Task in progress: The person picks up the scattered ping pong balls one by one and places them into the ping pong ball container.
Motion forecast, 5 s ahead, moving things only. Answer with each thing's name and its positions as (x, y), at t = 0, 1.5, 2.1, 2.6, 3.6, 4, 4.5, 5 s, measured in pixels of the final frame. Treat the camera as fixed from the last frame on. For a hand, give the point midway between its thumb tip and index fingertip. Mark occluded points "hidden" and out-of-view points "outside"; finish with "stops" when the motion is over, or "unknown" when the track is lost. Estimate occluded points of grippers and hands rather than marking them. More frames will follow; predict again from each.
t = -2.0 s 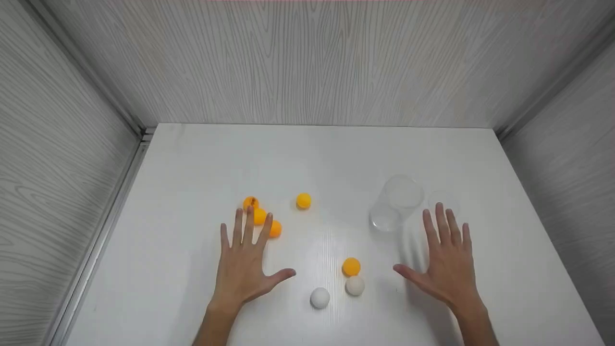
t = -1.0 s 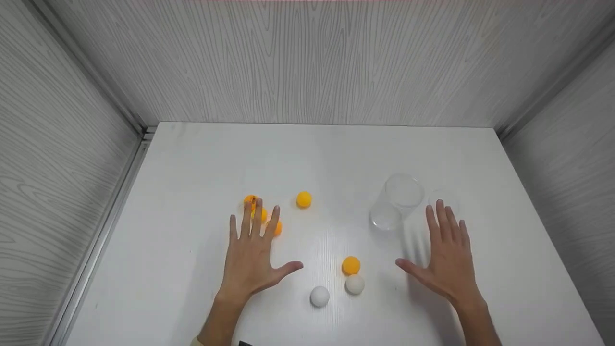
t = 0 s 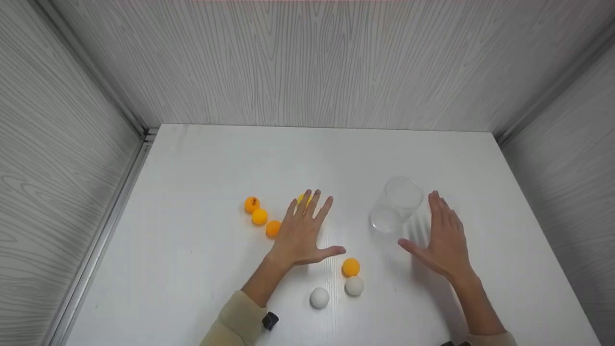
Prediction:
clear plastic container: (396, 205) (396, 205) (396, 205) (397, 203) (390, 204) (385, 204) (379, 206) (373, 209)
left hand: (334, 218) (366, 200) (374, 199) (377, 198) (371, 200) (366, 202) (361, 203) (355, 206)
right hand: (412, 214) (402, 200) (398, 203) (395, 204) (386, 206) (381, 208) (376, 207) (369, 210)

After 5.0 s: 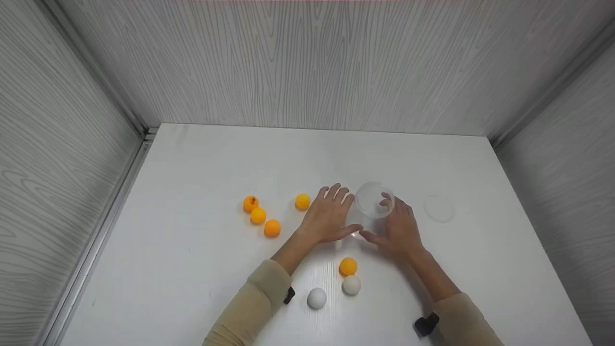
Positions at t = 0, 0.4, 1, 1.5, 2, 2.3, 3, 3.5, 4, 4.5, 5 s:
clear plastic container: (370, 209) (366, 210) (360, 212) (354, 214) (349, 214) stops
left hand: (352, 206) (348, 207) (343, 209) (339, 211) stops
right hand: (367, 211) (362, 209) (357, 212) (352, 213) (346, 214) (345, 214) (350, 216) (357, 220) (363, 227) (361, 239) (351, 254)

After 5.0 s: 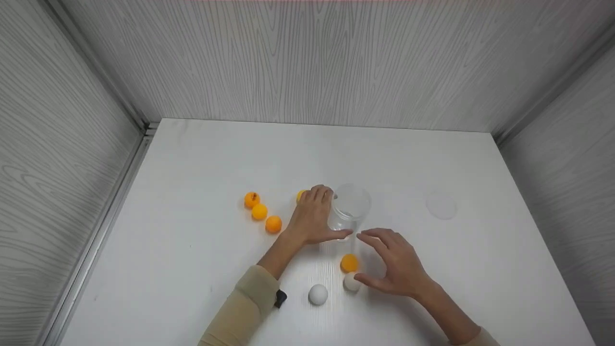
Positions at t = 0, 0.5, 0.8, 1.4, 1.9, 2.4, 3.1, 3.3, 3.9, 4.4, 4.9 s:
white ping pong ball: (318, 294) (318, 294) (318, 294) (318, 294) (318, 294) (318, 295) (321, 292) (323, 288) (333, 277) (339, 267) (343, 257)
right hand: (352, 251) (335, 268) (326, 279) (317, 289) (313, 289) (311, 291) (315, 287) (318, 284) (327, 272) (334, 264) (336, 253)

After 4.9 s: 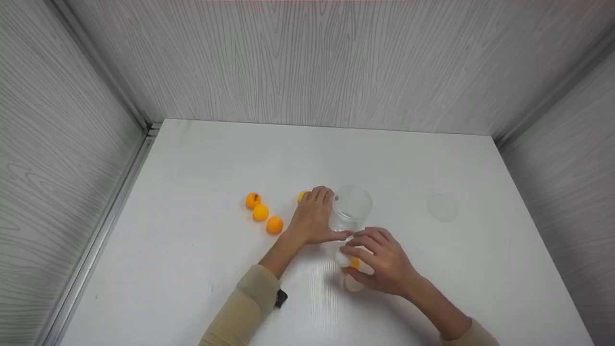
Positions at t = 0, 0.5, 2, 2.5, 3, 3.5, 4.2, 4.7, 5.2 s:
white ping pong ball: (344, 258) (349, 246) (361, 207) (358, 201) (357, 196) (354, 195) (340, 223) stops
right hand: (338, 254) (342, 241) (356, 203) (354, 197) (353, 192) (350, 191) (350, 192) (352, 193) (354, 196)

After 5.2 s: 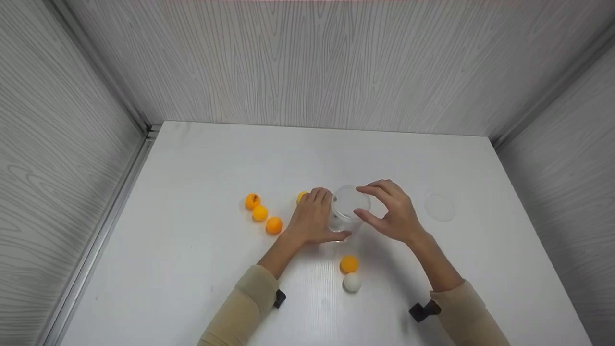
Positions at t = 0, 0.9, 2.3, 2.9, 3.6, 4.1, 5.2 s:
right hand: (353, 196) (359, 204) (355, 235) (350, 248) (349, 252) stops

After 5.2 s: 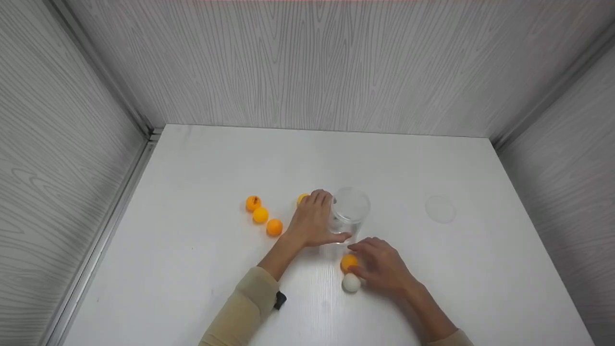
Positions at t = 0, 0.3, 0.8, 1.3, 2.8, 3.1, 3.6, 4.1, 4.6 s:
orange ping pong ball: (350, 262) (350, 261) (351, 260) (352, 260) (361, 250) (364, 247) (368, 242) (368, 237) (372, 229)
right hand: (344, 255) (344, 254) (345, 255) (346, 254) (357, 246) (359, 243) (363, 237) (364, 233) (366, 224)

